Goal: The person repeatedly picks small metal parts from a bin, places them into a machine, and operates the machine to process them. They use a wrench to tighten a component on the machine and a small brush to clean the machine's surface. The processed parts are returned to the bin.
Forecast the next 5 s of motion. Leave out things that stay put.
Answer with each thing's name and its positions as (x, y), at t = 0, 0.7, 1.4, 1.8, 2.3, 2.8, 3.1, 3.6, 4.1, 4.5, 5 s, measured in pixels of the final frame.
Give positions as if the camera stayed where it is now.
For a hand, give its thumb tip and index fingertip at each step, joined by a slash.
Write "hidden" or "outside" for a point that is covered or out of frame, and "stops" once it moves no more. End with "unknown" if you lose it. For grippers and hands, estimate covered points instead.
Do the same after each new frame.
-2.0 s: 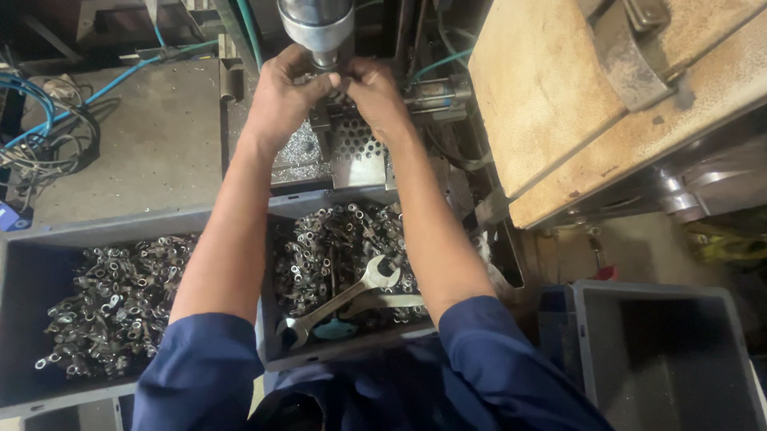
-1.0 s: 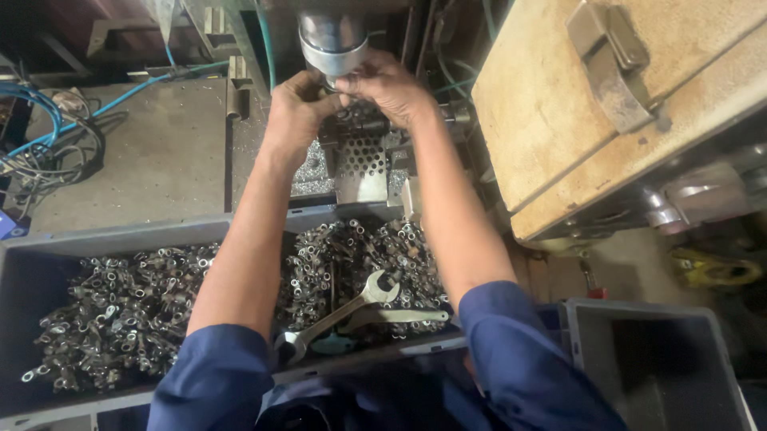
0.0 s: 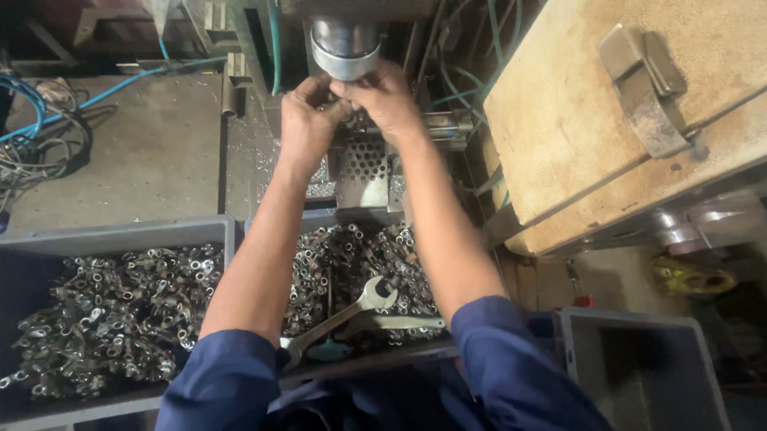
right hand: (328, 84)/(333, 61) (330, 82)/(332, 63) (338, 88)/(335, 69) (319, 77)/(350, 64) (344, 86)/(337, 68) (330, 86)/(342, 64) (331, 86)/(335, 63) (322, 73)/(348, 61) (323, 77)/(345, 59) (328, 80)/(332, 61) (325, 78)/(343, 64)

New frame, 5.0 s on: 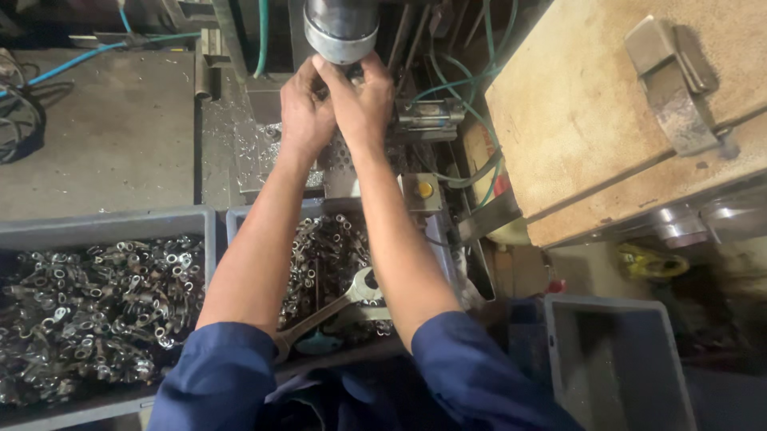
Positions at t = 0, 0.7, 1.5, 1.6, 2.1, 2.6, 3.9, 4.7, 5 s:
left hand: (345, 80)/(333, 65) (254, 171)/(241, 150) (249, 194)/(238, 179) (250, 196)/(239, 180) (249, 194)/(238, 178) (233, 191)/(223, 176) (249, 307)/(215, 283) (248, 310)/(215, 288) (222, 319)/(193, 301)
right hand: (317, 58)/(336, 43) (361, 102)/(353, 95) (353, 104)/(344, 101) (355, 105)/(346, 103) (356, 106)/(348, 98) (373, 201)/(376, 173) (443, 307)/(444, 291) (432, 294)/(435, 277) (424, 299)/(430, 282)

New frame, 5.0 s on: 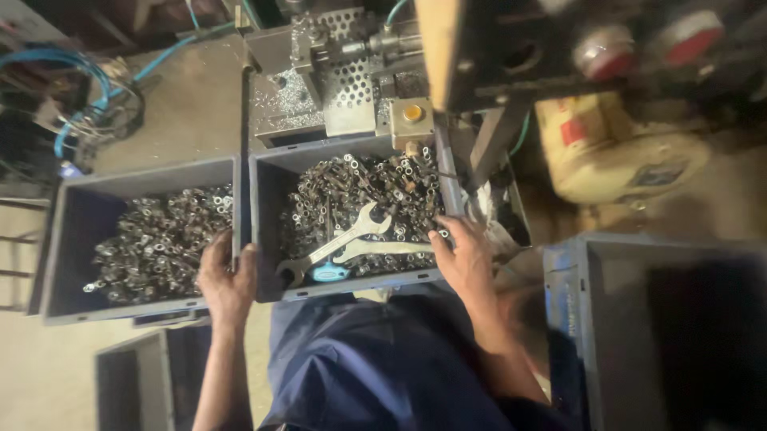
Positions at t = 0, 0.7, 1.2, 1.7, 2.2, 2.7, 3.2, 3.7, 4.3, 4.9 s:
left hand: (249, 246)/(228, 231) (215, 275)/(199, 271) (218, 289)/(202, 288) (213, 280)/(196, 272) (257, 102)/(247, 82) (323, 27)/(326, 25) (322, 25)/(325, 23) (321, 23)/(325, 18) (322, 20)/(325, 22) (247, 124)/(247, 113)
right hand: (432, 233)/(440, 216) (442, 231)/(449, 218) (446, 239)/(451, 225) (436, 233)/(441, 218) (331, 49)/(339, 30) (341, 43)/(334, 40) (340, 42)/(334, 38) (338, 38)/(332, 34) (334, 33)/(329, 28) (342, 29)/(325, 31)

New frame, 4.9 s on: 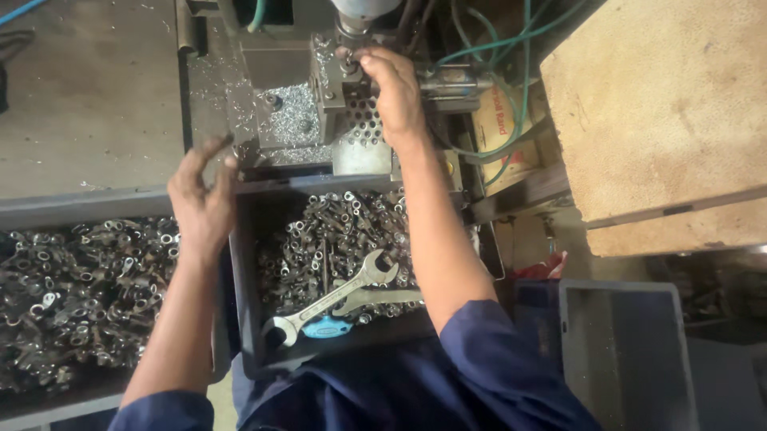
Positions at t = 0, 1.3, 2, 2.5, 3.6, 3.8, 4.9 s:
left hand: (232, 156)/(227, 138) (239, 178)/(229, 159) (239, 175)/(228, 157) (235, 174)/(224, 156) (299, 275)/(285, 267) (322, 292)/(308, 281) (319, 267)/(309, 250)
right hand: (370, 62)/(344, 56) (355, 61)/(346, 56) (369, 64)/(353, 55) (360, 62)/(345, 52) (422, 284)/(419, 260) (416, 288)/(412, 265) (406, 269)/(404, 243)

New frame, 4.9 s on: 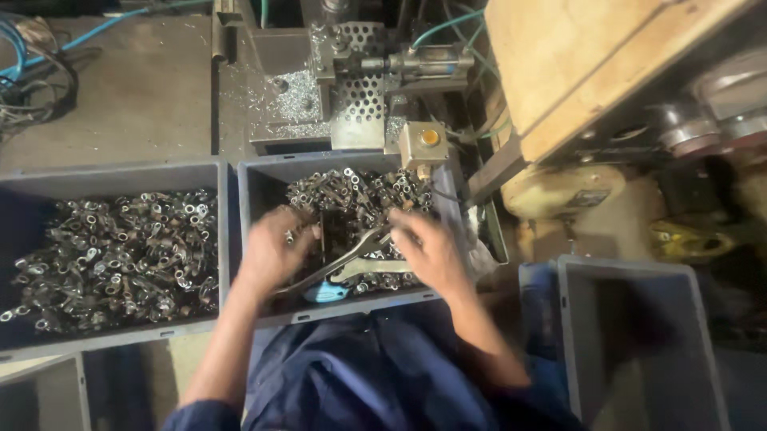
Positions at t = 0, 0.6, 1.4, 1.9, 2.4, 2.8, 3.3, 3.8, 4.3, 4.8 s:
left hand: (317, 231)/(308, 217) (317, 50)/(319, 38) (326, 59)/(337, 51) (325, 63)/(340, 49) (338, 53)/(328, 48) (339, 52)/(331, 42) (337, 45)/(332, 45) (338, 44)/(333, 46) (338, 42)/(333, 42) (339, 59)/(332, 42)
right hand: (397, 234)/(395, 211) (355, 63)/(349, 49) (351, 65)/(343, 51) (344, 57)/(336, 42) (339, 32)/(342, 26) (339, 31)/(338, 27) (336, 27)/(337, 29) (334, 24)/(334, 28) (332, 21)/(332, 25) (330, 21)/(325, 19)

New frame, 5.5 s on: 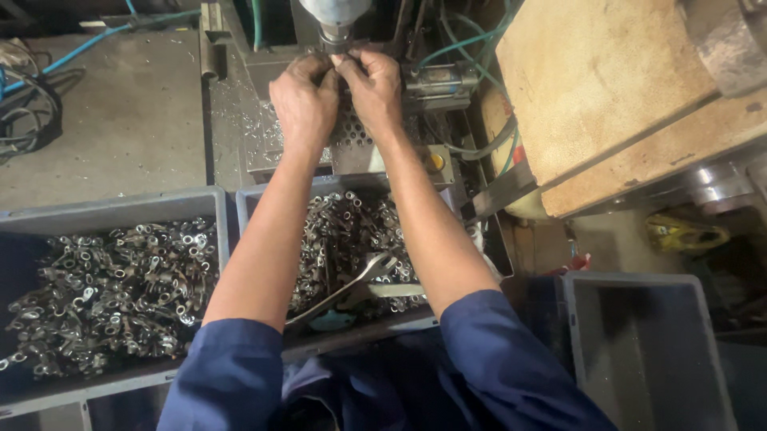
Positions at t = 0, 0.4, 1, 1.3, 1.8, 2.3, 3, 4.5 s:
left hand: (333, 68)/(328, 63) (334, 68)/(328, 65) (331, 66)/(323, 60) (305, 113)/(277, 81) (251, 187)/(247, 169) (343, 53)/(328, 18) (355, 47)/(343, 24) (340, 140)/(329, 131)
right hand: (329, 46)/(325, 43) (329, 44)/(326, 44) (328, 43)/(324, 42) (326, 48)/(320, 41) (345, 47)/(330, 47) (347, 42)/(333, 48) (350, 69)/(328, 53) (380, 140)/(384, 108)

